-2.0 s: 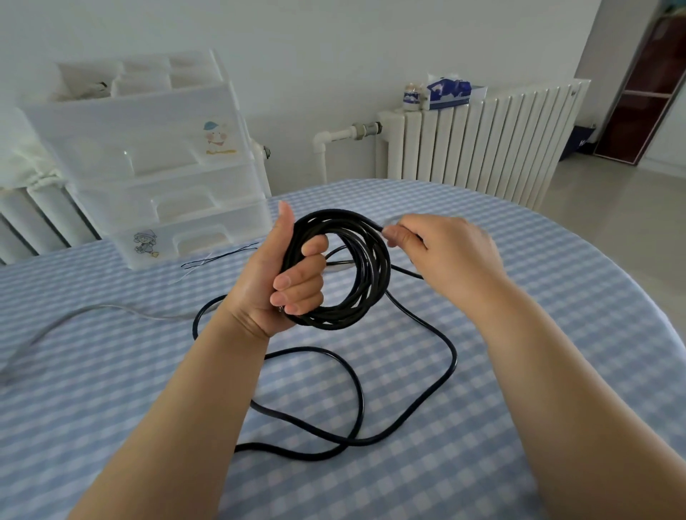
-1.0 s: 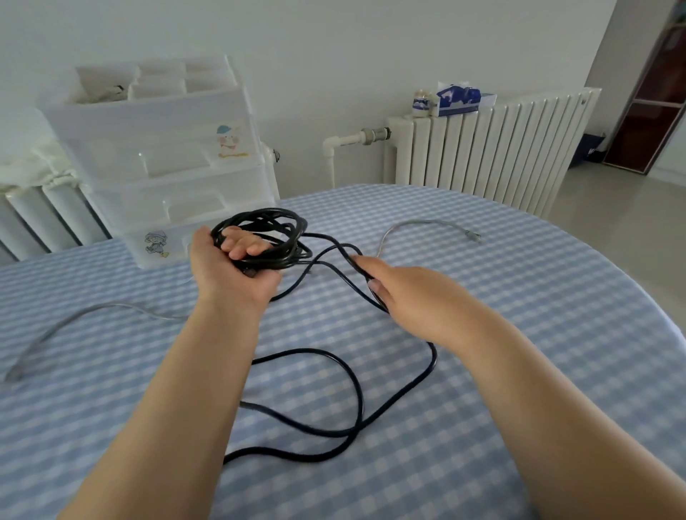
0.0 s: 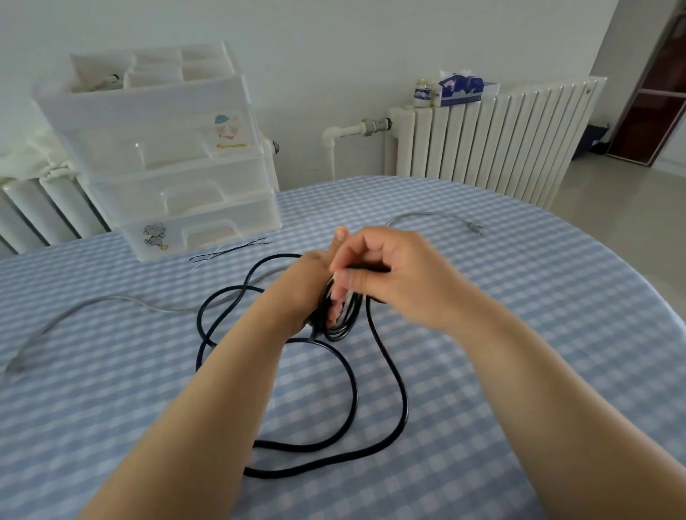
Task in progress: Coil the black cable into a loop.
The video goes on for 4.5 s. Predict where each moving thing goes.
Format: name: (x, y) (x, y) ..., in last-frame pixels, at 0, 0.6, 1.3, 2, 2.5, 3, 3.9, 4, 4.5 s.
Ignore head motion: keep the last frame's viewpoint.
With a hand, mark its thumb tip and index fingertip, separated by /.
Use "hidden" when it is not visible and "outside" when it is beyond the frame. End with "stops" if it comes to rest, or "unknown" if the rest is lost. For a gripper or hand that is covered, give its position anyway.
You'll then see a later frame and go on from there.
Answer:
black cable: (341, 309) (362, 301) (379, 292) (360, 269) (358, 255) (287, 241) (331, 274) (328, 277) (359, 304)
left hand: (351, 242)/(344, 296) (358, 219)/(371, 287) (340, 209)/(357, 272) (318, 198)/(333, 251) (322, 203)/(324, 239) (247, 219)/(246, 236) (328, 206)/(321, 263) (339, 210)/(333, 273) (353, 220)/(368, 285)
right hand: (334, 279)/(334, 273) (360, 238)/(371, 243) (380, 220)/(355, 264) (393, 208)/(409, 259) (395, 215)/(400, 262) (383, 251)/(381, 258) (311, 301)/(321, 286) (321, 288)/(326, 278) (336, 260)/(361, 246)

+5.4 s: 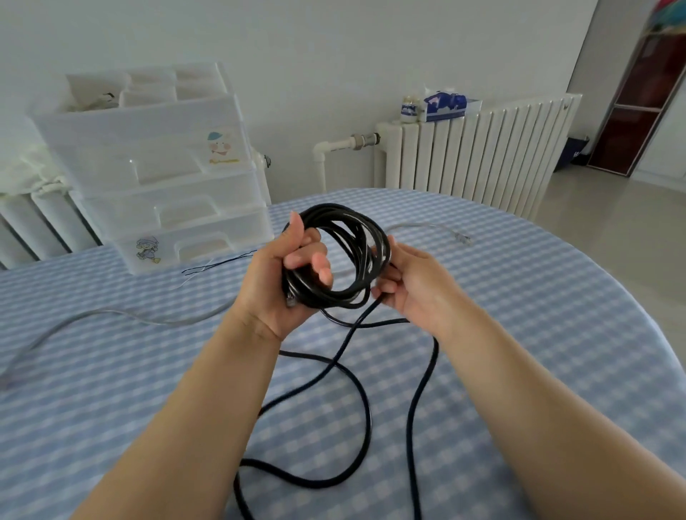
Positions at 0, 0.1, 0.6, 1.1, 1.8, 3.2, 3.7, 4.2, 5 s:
black cable: (341, 257) (330, 251) (278, 248) (284, 258) (309, 238) (352, 289) (324, 276) (323, 282) (335, 299)
left hand: (300, 215)/(302, 243) (289, 211)/(292, 236) (239, 227)/(240, 249) (252, 221)/(270, 247) (353, 246)/(322, 254) (395, 293)/(364, 303) (356, 265)/(320, 293) (358, 285)/(316, 305) (370, 276)/(320, 305)
right hand: (382, 236)/(371, 253) (377, 241)/(361, 262) (350, 318)/(331, 276) (341, 322)/(331, 314) (337, 330)/(322, 323) (369, 242)/(366, 256) (521, 177)/(497, 168) (402, 252)/(396, 196) (362, 244)/(376, 246)

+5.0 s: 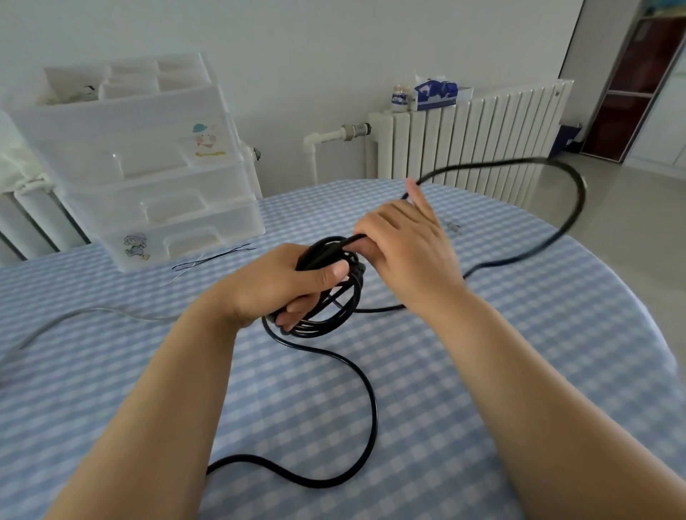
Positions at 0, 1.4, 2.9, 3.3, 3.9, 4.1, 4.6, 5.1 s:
black cable: (324, 289) (248, 211) (330, 245) (288, 237) (258, 216) (273, 224) (326, 292) (333, 288)
left hand: (357, 265)/(308, 296) (260, 177)/(274, 226) (308, 217)/(294, 228) (257, 214)/(245, 232) (298, 203)/(287, 229) (316, 214)/(296, 240) (315, 226)/(336, 305) (350, 249)/(334, 279)
right hand: (350, 234)/(364, 236) (299, 291)/(299, 290) (377, 218)/(365, 219) (346, 273)/(334, 261) (304, 328)/(288, 308) (318, 314)/(301, 337) (334, 235)/(326, 251) (397, 227)/(388, 222)

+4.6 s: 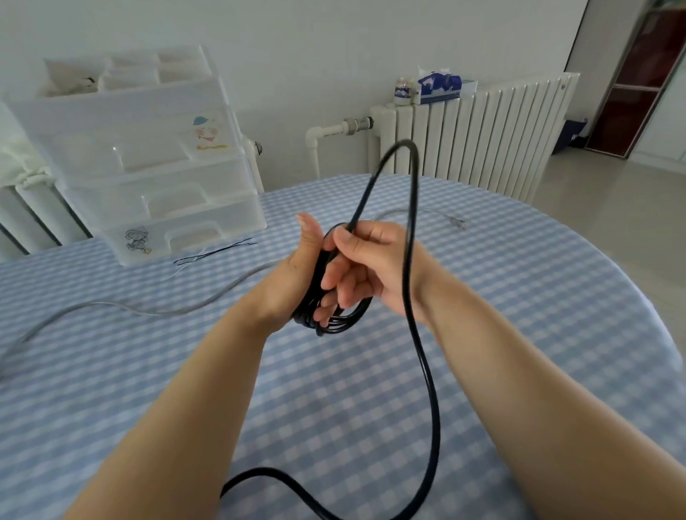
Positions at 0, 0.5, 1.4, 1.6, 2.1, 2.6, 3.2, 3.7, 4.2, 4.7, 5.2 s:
black cable: (328, 285) (335, 282) (343, 308) (348, 311) (360, 304) (343, 270) (318, 256) (286, 244) (258, 218) (287, 254) (323, 284)
left hand: (318, 218)/(338, 299) (353, 243)/(336, 272) (345, 256)/(353, 290) (319, 230)/(363, 295) (366, 285)/(346, 295) (330, 249)/(311, 262) (293, 223)/(282, 238) (268, 218)/(264, 234) (289, 205)/(295, 246) (306, 225)/(303, 261) (322, 208)/(341, 279)
right hand: (337, 228)/(328, 244) (400, 221)/(391, 216) (356, 262)/(329, 249) (357, 265)/(323, 246) (359, 259)/(334, 241) (369, 197)/(336, 208) (373, 238)/(349, 233) (312, 311)/(302, 298) (312, 338)/(298, 319) (311, 307)/(292, 311) (329, 241)/(336, 260)

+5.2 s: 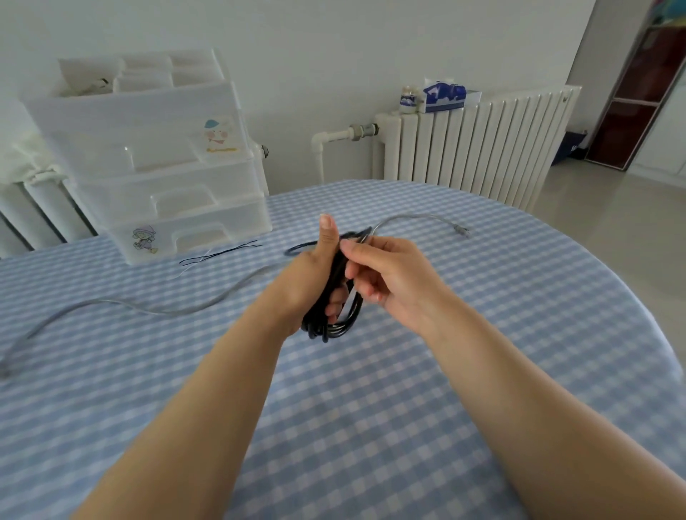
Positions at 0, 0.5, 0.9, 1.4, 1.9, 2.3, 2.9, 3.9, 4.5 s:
black cable: (332, 287) (347, 267) (347, 254) (275, 218) (251, 229) (252, 239) (286, 266) (325, 268) (360, 327)
left hand: (334, 213)/(350, 283) (378, 272)/(348, 289) (345, 242)/(311, 256) (239, 188)/(235, 209) (230, 193)/(240, 224) (219, 196)/(226, 222) (266, 215)/(274, 241) (344, 221)/(339, 263) (374, 277)/(355, 302)
right hand: (339, 245)/(346, 264) (393, 224)/(383, 212) (393, 209)/(387, 220) (327, 269)/(330, 282) (320, 297)/(294, 289) (332, 297)/(301, 293) (315, 303)/(316, 296) (305, 290)/(332, 306) (345, 277)/(335, 268)

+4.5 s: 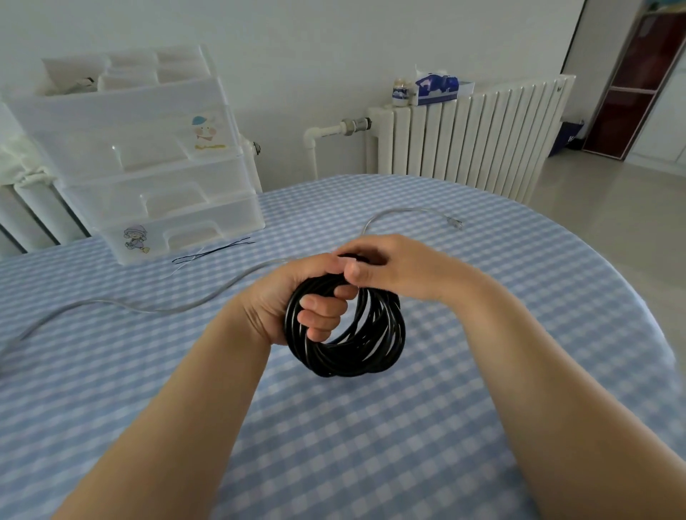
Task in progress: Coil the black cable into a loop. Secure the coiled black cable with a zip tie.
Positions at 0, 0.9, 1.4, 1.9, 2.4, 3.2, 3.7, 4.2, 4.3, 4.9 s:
black cable: (347, 319) (341, 314) (320, 309) (286, 310) (269, 297) (261, 295) (263, 296) (273, 300) (277, 303) (278, 305)
thin black zip tie: (213, 250) (213, 250) (213, 250) (213, 250) (213, 250) (211, 246) (235, 228) (243, 244) (255, 245) (261, 254)
left hand: (358, 269)/(342, 294) (334, 294)/(332, 288) (306, 290)/(308, 290) (273, 287)/(261, 288) (254, 283)/(260, 281) (246, 290)/(242, 289) (246, 291)/(243, 291) (260, 274)/(251, 281) (278, 274)/(260, 283) (269, 245)/(276, 281)
right hand: (330, 269)/(322, 261) (333, 273)/(340, 272) (322, 274)/(327, 276) (287, 277)/(286, 280) (260, 272)/(262, 270) (226, 256)/(224, 244) (235, 227)/(249, 230) (251, 245)/(242, 244) (260, 247)/(251, 243) (270, 258)/(267, 238)

